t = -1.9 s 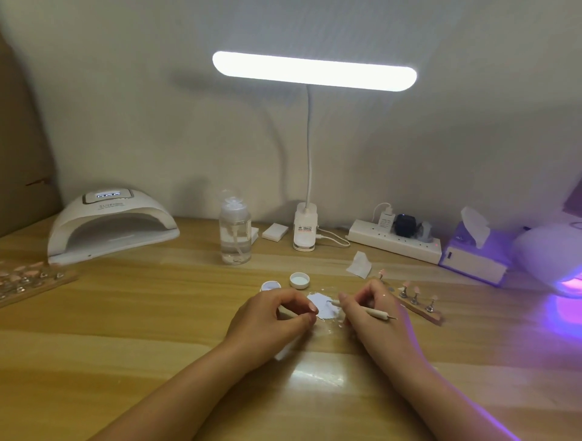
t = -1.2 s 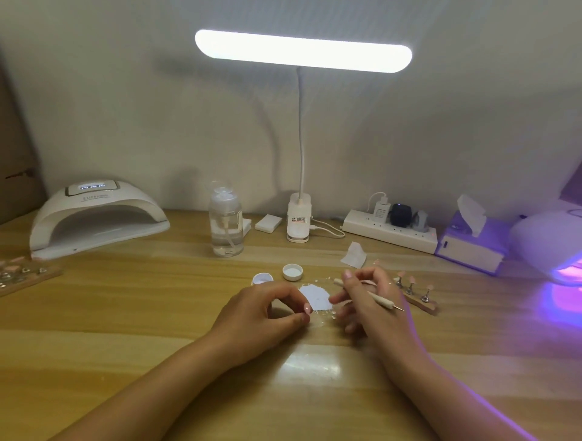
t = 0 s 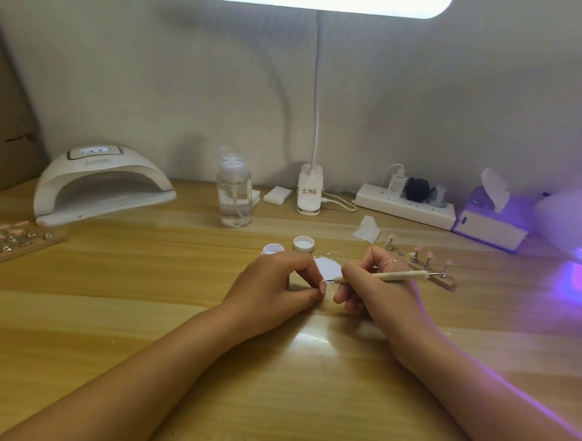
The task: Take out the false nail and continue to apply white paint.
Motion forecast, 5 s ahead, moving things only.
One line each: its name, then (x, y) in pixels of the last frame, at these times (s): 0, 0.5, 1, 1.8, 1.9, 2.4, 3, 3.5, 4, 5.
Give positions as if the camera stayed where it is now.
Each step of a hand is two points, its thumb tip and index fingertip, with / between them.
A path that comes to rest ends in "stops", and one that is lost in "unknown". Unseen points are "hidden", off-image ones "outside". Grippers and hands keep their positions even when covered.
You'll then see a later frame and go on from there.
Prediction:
white dotting tool: (382, 276) (382, 277) (398, 274) (373, 275) (373, 277) (380, 273) (384, 277) (378, 277) (380, 277) (412, 271)
right hand: (343, 275)/(352, 279) (343, 275)/(353, 280) (352, 263)/(366, 273) (346, 270)/(356, 276) (349, 272)/(358, 277) (353, 263)/(363, 272) (344, 272)/(357, 280) (339, 276)/(349, 282) (340, 274)/(351, 281) (369, 246)/(382, 262)

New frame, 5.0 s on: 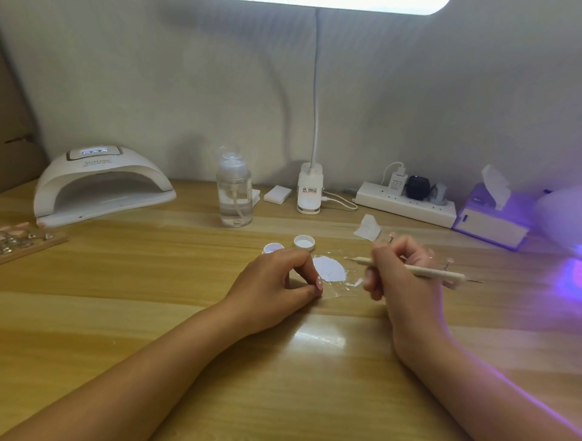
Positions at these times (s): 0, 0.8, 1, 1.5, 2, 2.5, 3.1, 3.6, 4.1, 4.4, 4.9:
white dotting tool: (413, 270) (372, 274) (373, 274) (399, 265) (385, 277) (380, 278) (379, 278) (380, 277) (425, 268) (392, 262) (377, 277)
pink false nail with white dots: (319, 285) (319, 283) (319, 283) (319, 283) (318, 282) (318, 282) (318, 282) (318, 282) (317, 282) (318, 279) (318, 272)
right hand: (369, 244)/(383, 261) (344, 262)/(355, 274) (344, 260)/(356, 272) (368, 234)/(370, 242) (343, 274)/(357, 281) (340, 277)/(352, 283) (336, 275)/(353, 281) (339, 273)/(355, 281) (379, 240)/(391, 260) (360, 244)/(369, 246) (378, 275)/(350, 244)

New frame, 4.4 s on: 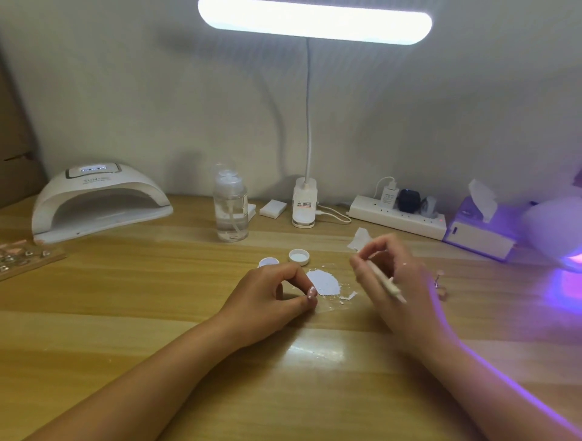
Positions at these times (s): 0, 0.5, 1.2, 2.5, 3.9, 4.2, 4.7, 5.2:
white dotting tool: (381, 276) (369, 290) (346, 269) stops
pink false nail with white dots: (312, 293) (313, 286) (313, 285) (318, 280) (321, 286) stops
small white wipe: (359, 239) (359, 239) (359, 240) (349, 289) (342, 304) stops
left hand: (315, 296)/(314, 297) (314, 291)/(314, 291) (312, 290)/(315, 290) (318, 284)/(319, 283) (318, 287)/(328, 284) (319, 287)/(329, 285) stops
right hand: (352, 258)/(361, 260) (371, 288)/(344, 257) (375, 226)/(366, 223) (334, 285)/(338, 295) (325, 290)/(329, 302) (326, 290)/(330, 303) (327, 291)/(332, 304) (328, 291)/(328, 300)

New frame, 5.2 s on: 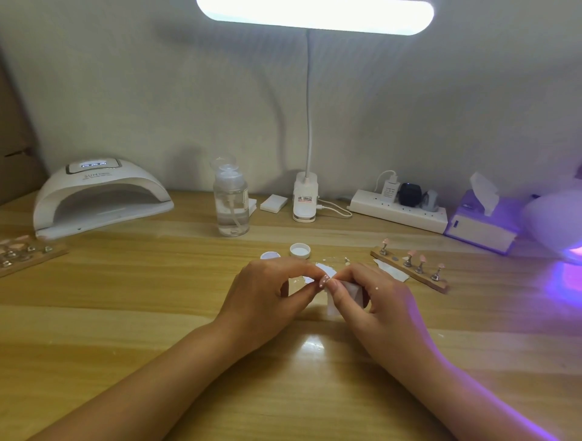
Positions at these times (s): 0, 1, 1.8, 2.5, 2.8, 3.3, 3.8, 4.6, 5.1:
pink false nail with white dots: (324, 280) (323, 279) (324, 281) (323, 279) (323, 277) (324, 279) (324, 281) (319, 270) (319, 265)
small white wipe: (346, 296) (350, 292) (346, 297) (352, 291) (343, 298) (346, 297) (348, 296) (387, 246) (345, 225)
left hand: (322, 282)/(327, 282) (323, 280)/(329, 277) (321, 283)/(329, 279) (324, 280)/(328, 279) (319, 280)/(328, 275) (321, 283)/(330, 279) (324, 283)/(331, 281) (318, 272)/(321, 270) (316, 274)/(317, 271)
right hand: (329, 284)/(329, 293) (333, 281)/(332, 292) (328, 284)/(327, 291) (338, 279)/(337, 291) (326, 288)/(326, 294) (328, 285)/(326, 291) (330, 283)/(328, 292) (381, 241)/(389, 238) (353, 231)/(340, 215)

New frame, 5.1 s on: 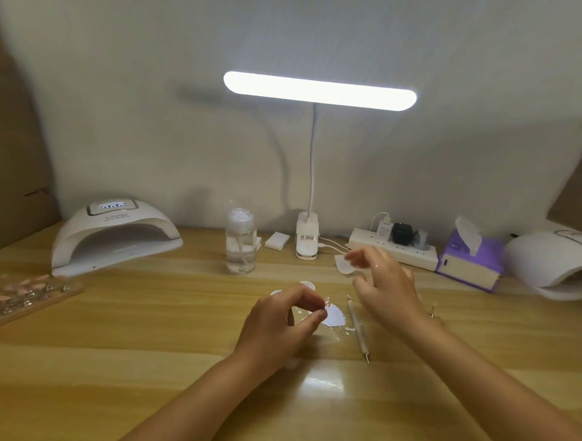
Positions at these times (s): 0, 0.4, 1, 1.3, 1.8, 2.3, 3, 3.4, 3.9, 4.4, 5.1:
pink false nail with white dots: (326, 305) (325, 314) (321, 307) (318, 304) (312, 294) (305, 285) (331, 306) (330, 314) (402, 288) stops
pink false nail on metal peg: (407, 296) (407, 296) (407, 296) (407, 296) (407, 296) (407, 296) (407, 296) (407, 296) (338, 325) (342, 325) (335, 342)
wooden nail holder strip: (435, 319) (435, 319) (435, 319) (411, 310) (421, 277) (372, 293) (350, 327) (350, 328) (353, 336) (356, 332) (419, 307)
left hand: (324, 314)/(325, 310) (328, 321)/(324, 320) (324, 316)/(323, 315) (324, 314)/(322, 312) (318, 307)/(315, 304) (310, 295)/(310, 290) (337, 316)/(336, 307) (335, 321)/(334, 314) (348, 337)/(341, 324) (345, 327)/(344, 325) (342, 346)/(341, 346)
right hand: (355, 272)/(343, 257) (381, 321)/(380, 308) (403, 317)/(415, 307) (431, 318)/(437, 310) (435, 295)/(436, 289) (400, 311)/(393, 299) (375, 330)/(371, 315) (375, 331)/(372, 316) (371, 336)/(370, 323) (376, 330)/(373, 318) (426, 314)/(435, 312)

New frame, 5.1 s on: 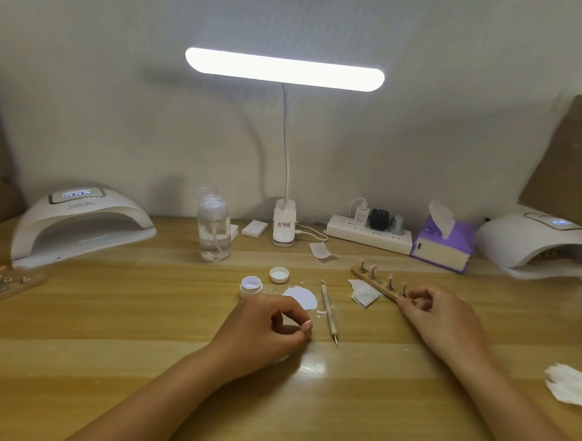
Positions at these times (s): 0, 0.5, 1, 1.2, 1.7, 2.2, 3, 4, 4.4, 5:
white dotting tool: (329, 312) (324, 299) (333, 272) (341, 275) (346, 284) (337, 293) (338, 292) (345, 300) (343, 302) (356, 298)
pink false nail on metal peg: (307, 326) (301, 317) (301, 318) (298, 312) (299, 316) (295, 313) (294, 311) (300, 314) stops
left hand: (311, 328)/(309, 328) (297, 323)/(307, 321) (295, 324)/(305, 323) (293, 320)/(299, 318) (293, 322)/(305, 320) (300, 320)/(296, 316) (289, 317)/(294, 319) (298, 319)/(298, 319) stops
right hand: (396, 295)/(406, 293) (314, 301)/(335, 315) (334, 280)/(340, 291) (343, 272)/(340, 267) (347, 269)/(333, 282) (321, 288)/(321, 295) (323, 286)/(322, 294) (319, 296)/(331, 305) (317, 299)/(329, 306) (331, 288)/(341, 295)

